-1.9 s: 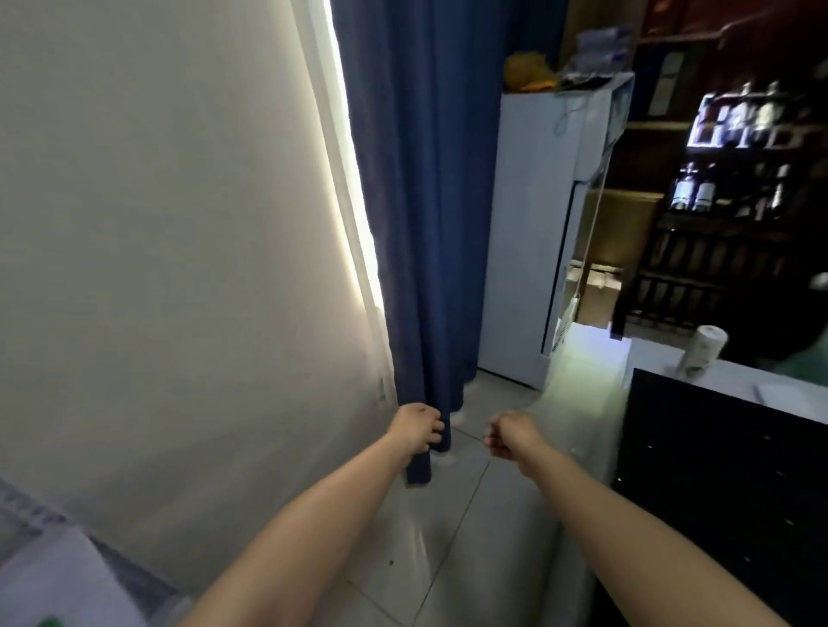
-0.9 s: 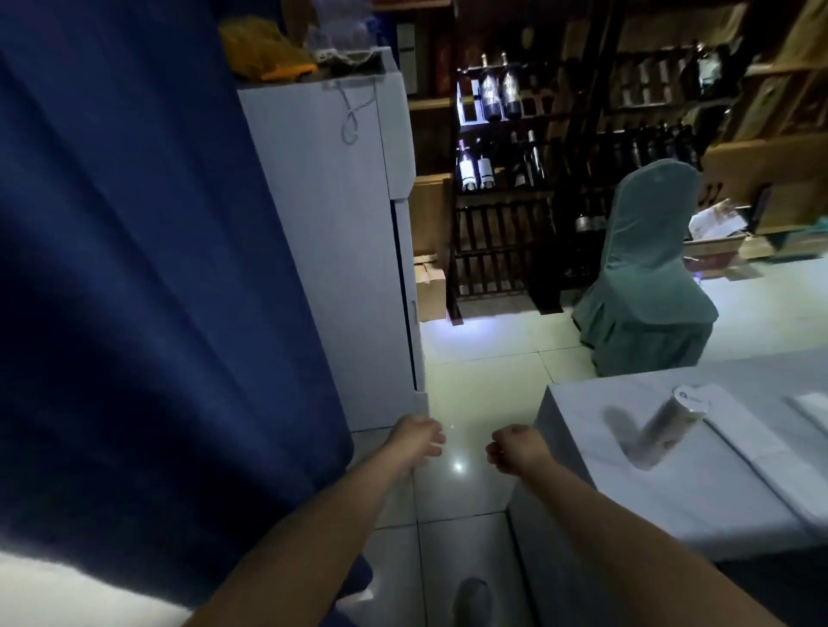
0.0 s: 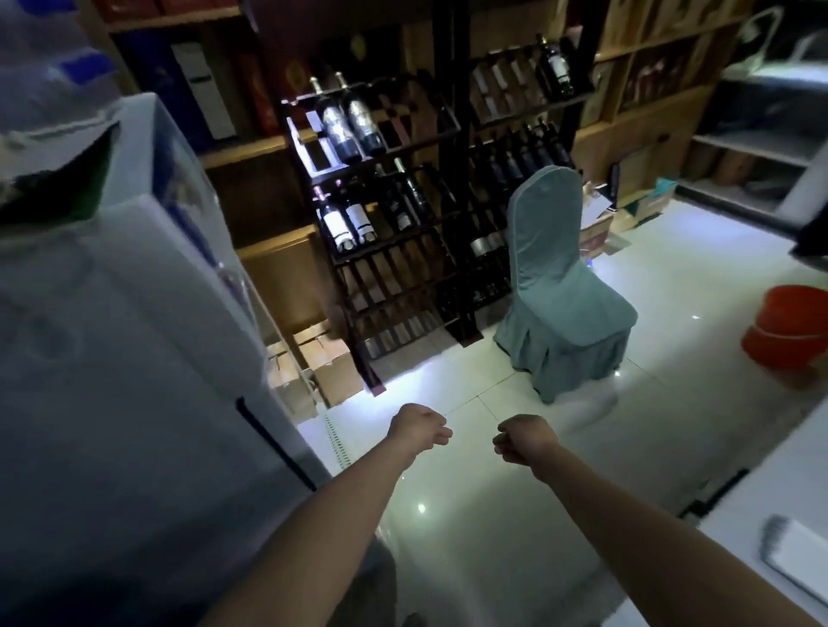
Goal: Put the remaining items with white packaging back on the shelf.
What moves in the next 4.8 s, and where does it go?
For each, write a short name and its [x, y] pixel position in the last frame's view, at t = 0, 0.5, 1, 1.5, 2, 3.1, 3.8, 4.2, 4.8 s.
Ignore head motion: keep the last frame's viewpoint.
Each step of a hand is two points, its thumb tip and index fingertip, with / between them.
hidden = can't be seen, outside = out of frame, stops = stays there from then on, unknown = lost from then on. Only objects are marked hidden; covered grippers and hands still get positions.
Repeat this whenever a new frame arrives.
left hand: [438, 426]/[442, 428] [555, 331]/[556, 338] [685, 320]/[685, 327] outside/[821, 339] outside outside outside outside outside
right hand: [504, 431]/[500, 434] [604, 373]/[601, 372] [739, 372]/[741, 365] outside outside outside outside outside outside

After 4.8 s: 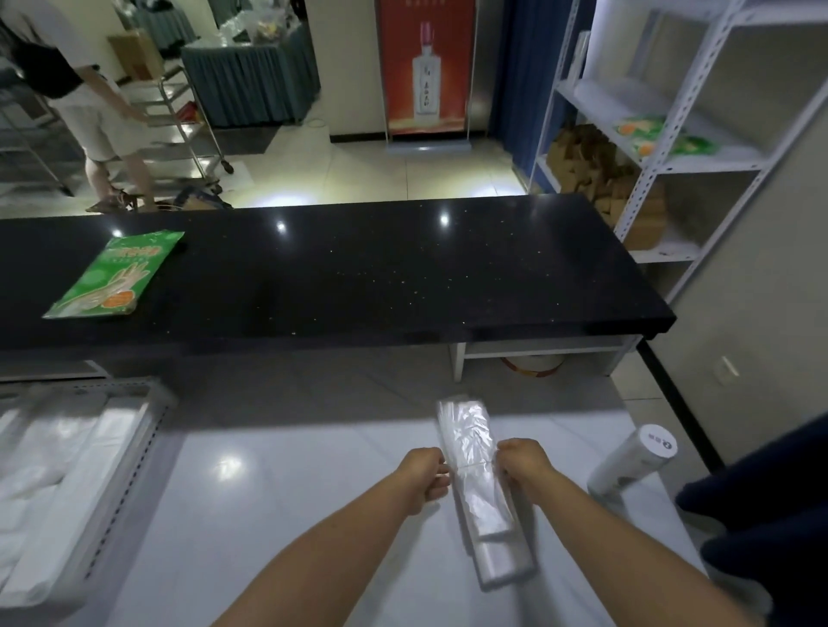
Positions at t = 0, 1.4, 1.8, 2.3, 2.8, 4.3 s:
short shiny bundle of plastic bags: [477, 467] [549, 622] outside outside outside [736, 301]
long white bundle of plastic bags: [498, 553] outside outside outside outside [801, 330]
left hand: [435, 468]/[435, 461] [531, 593]/[529, 600] outside outside outside [710, 285]/[721, 298]
right hand: [500, 463]/[495, 466] outside outside outside outside [750, 280]/[738, 300]

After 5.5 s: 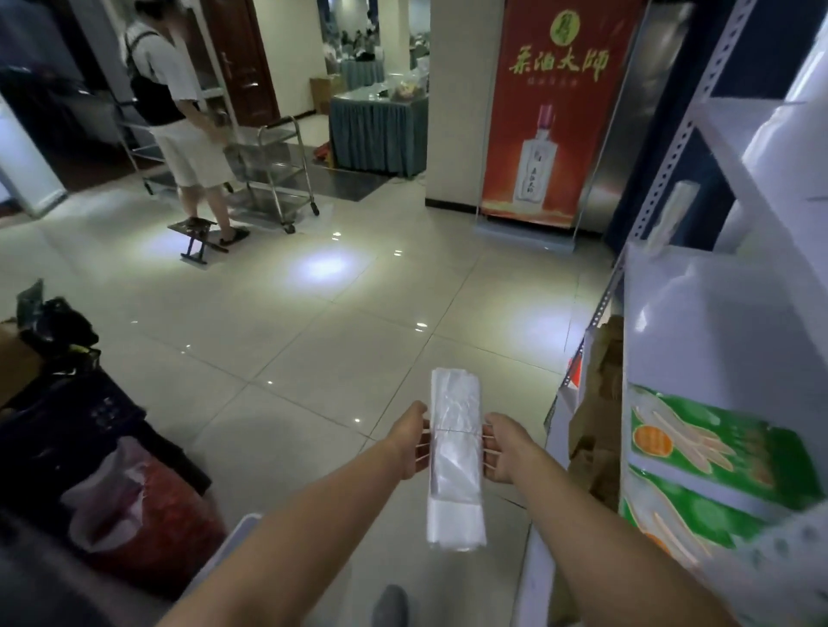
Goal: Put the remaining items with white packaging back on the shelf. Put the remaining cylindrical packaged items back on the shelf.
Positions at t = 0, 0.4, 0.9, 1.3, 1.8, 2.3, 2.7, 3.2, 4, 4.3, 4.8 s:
short shiny bundle of plastic bags: [457, 437] [497, 339] [620, 297] [699, 332] [704, 353] [702, 341] [683, 319] [696, 319] stops
long white bundle of plastic bags: [455, 521] [474, 398] [571, 334] [626, 351] [630, 353] [676, 356] stops
left hand: [429, 410]/[442, 431] [479, 313]/[486, 333] [622, 259]/[605, 269] [703, 295]/[691, 313] [717, 316]/[702, 325] [713, 304]/[697, 305] [693, 288]/[677, 284] [711, 345]/[704, 355] outside outside outside
right hand: [483, 425]/[471, 434] [507, 335]/[505, 339] [639, 296]/[637, 303] [707, 333]/[705, 336] [711, 352]/[703, 356] [712, 339]/[708, 348] [700, 315]/[692, 328] [695, 378]/[693, 378] outside outside outside

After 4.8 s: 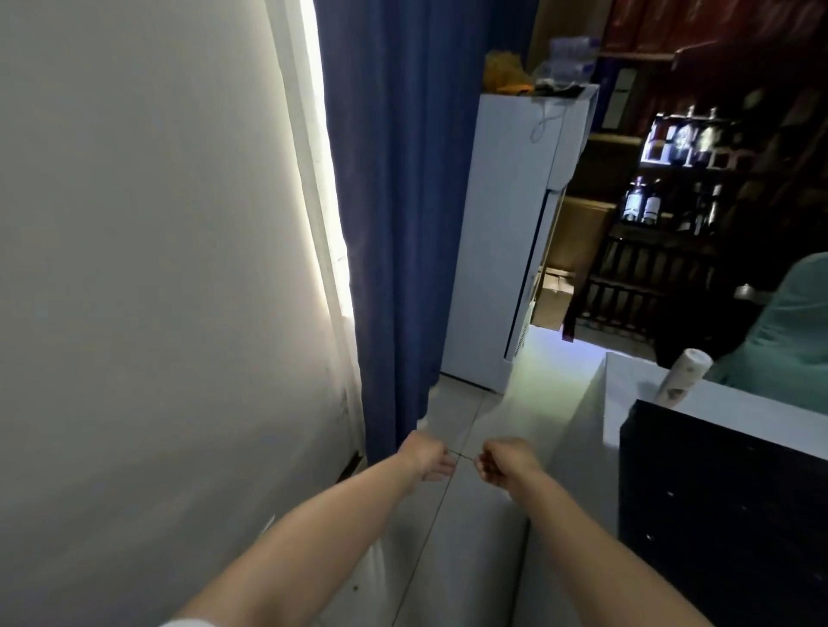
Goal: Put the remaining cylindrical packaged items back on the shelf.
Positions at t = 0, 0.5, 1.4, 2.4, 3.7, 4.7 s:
white cylindrical packaged roll: [682, 379] [682, 379] [682, 379] [682, 379] [635, 371] [476, 453]
left hand: [438, 453]/[447, 454] [467, 361]/[468, 370] [610, 279]/[610, 285] [753, 369]/[750, 382] [628, 354]/[649, 376] [470, 437]/[477, 475]
right hand: [486, 455]/[482, 455] [502, 373]/[496, 371] [637, 296]/[631, 299] [753, 410]/[754, 407] [624, 363]/[637, 376] [455, 446]/[454, 463]

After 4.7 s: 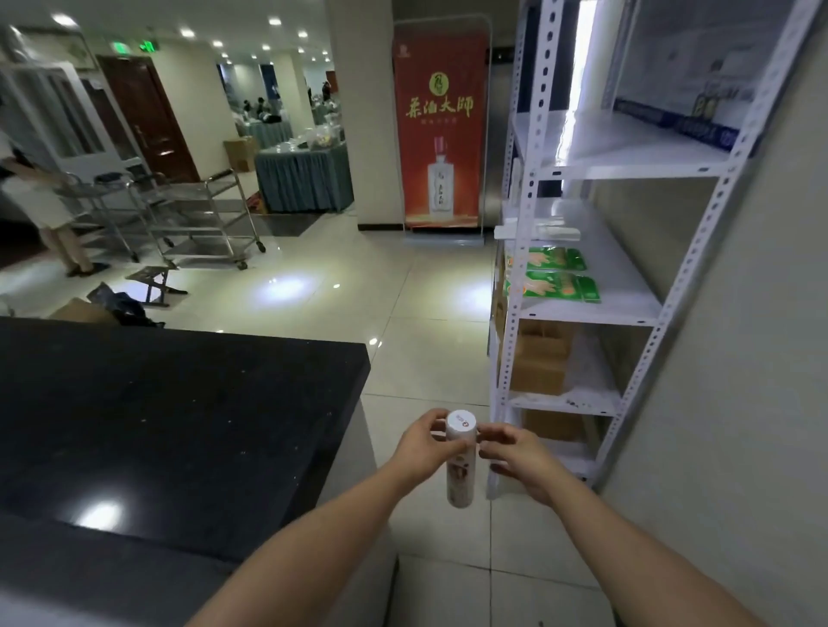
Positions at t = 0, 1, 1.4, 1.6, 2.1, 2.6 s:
white cylindrical packaged roll: [461, 459] [440, 275] [442, 246] [451, 231] [480, 188] [506, 179]
left hand: [470, 442]/[456, 416] [444, 265]/[437, 257] [443, 236]/[439, 232] [438, 219]/[437, 220] [451, 203]/[453, 201] [474, 197]/[477, 196]
right hand: [481, 446]/[476, 431] [443, 287]/[445, 274] [437, 252]/[443, 244] [446, 235]/[455, 228] [478, 190]/[490, 186] [503, 182]/[515, 180]

